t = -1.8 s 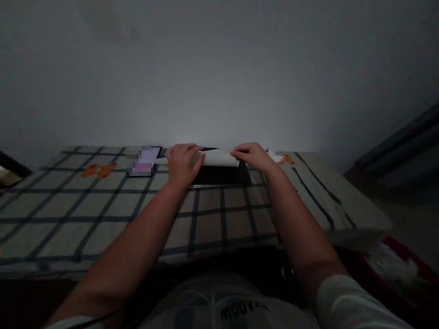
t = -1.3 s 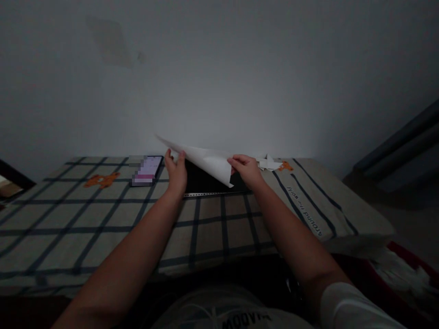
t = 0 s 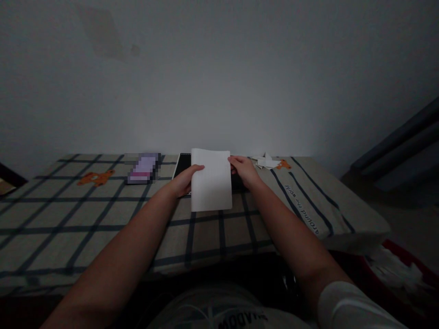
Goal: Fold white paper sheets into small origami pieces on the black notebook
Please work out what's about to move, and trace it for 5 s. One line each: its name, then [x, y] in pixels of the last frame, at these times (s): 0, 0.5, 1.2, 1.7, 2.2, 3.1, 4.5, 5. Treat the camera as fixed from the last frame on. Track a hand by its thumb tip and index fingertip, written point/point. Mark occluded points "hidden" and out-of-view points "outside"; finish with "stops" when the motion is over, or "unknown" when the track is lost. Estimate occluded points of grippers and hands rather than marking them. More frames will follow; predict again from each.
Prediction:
white lined paper sheet: [211, 180] [210, 180] [213, 192] [215, 209] [216, 208] [217, 191] [219, 178] [219, 175]
left hand: [205, 166]/[209, 169] [202, 165]/[200, 165] [195, 156]/[193, 154] [209, 177]/[208, 181] [209, 176]/[208, 182] [201, 163]/[200, 163] [194, 160]/[195, 160] [198, 161]/[200, 162]
right hand: [227, 158]/[227, 162] [227, 159]/[226, 163] [222, 167]/[223, 172] [216, 178]/[217, 181] [216, 177]/[220, 182] [223, 166]/[221, 170] [229, 160]/[226, 162] [233, 157]/[229, 159]

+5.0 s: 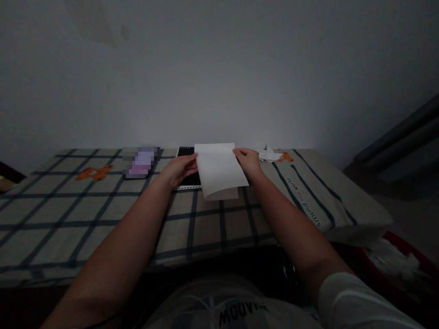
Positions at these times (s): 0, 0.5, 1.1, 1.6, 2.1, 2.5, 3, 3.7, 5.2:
white lined paper sheet: [219, 169] [217, 167] [218, 165] [210, 160] [212, 158] [212, 157] [213, 154] [212, 150] [213, 141]
left hand: [197, 154]/[199, 156] [199, 158]/[196, 159] [203, 163]/[200, 164] [195, 156]/[191, 159] stops
right hand: [233, 151]/[230, 152] [233, 150]/[229, 152] [235, 148]/[232, 151] [226, 157]/[227, 158] [227, 157]/[227, 158] [228, 157]/[227, 158] [229, 154]/[228, 155] [229, 157]/[228, 158] [227, 157]/[229, 158]

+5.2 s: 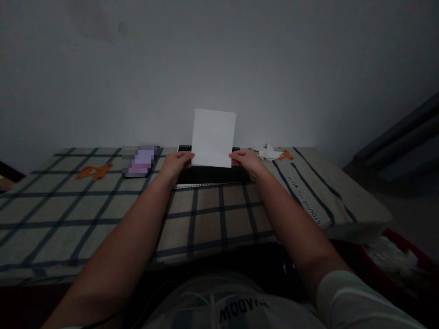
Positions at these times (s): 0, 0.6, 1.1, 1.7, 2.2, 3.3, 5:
white lined paper sheet: [213, 139] [209, 135] [209, 135] [210, 134] [210, 138] [209, 135] [212, 164]

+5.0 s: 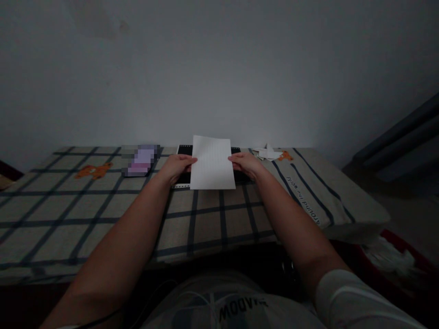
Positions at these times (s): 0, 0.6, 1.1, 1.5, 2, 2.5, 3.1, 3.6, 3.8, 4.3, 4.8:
white lined paper sheet: [212, 164] [211, 167] [210, 175] [212, 181] [214, 181] [213, 181] [211, 202] [217, 204] stops
right hand: [227, 159]/[228, 160] [225, 163]/[227, 161] [226, 160]/[227, 161] [226, 160]/[228, 160] [227, 159]/[228, 159] [226, 158]/[227, 158] [215, 169]/[215, 172] [214, 167]/[212, 169] [214, 168]/[211, 170] [213, 167]/[210, 169] [216, 165]/[214, 167]

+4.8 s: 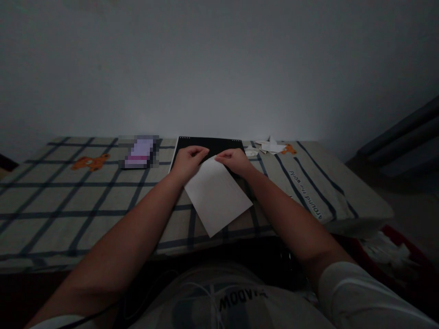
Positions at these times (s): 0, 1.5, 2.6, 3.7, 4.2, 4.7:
white lined paper sheet: [216, 196] [217, 194] [216, 194] [213, 167] [212, 163] [212, 155]
left hand: [208, 150]/[207, 151] [211, 156]/[212, 158] [210, 157]/[212, 159] [195, 144]/[195, 144] [195, 143]/[194, 144] [195, 147]/[194, 148]
right hand: [216, 158]/[214, 160] [229, 149]/[226, 150] [248, 144]/[247, 145] [228, 146]/[230, 147] [226, 150]/[228, 152] [228, 152]/[229, 152]

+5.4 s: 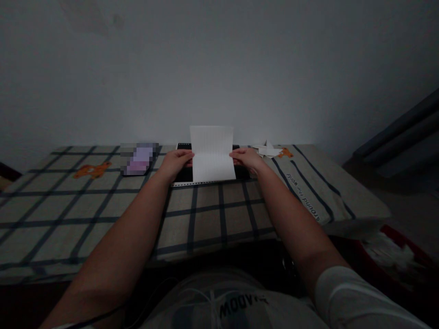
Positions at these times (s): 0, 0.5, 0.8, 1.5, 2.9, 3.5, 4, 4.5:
white lined paper sheet: [213, 154] [213, 155] [216, 151] [212, 146] [215, 139] [215, 137] [213, 143] [211, 149]
right hand: [227, 155]/[228, 155] [228, 154]/[228, 152] [231, 152]/[232, 149] [229, 153]/[230, 152] [229, 153]/[232, 152] [230, 153]/[231, 152] [236, 144]/[234, 143] [217, 172]/[217, 175]

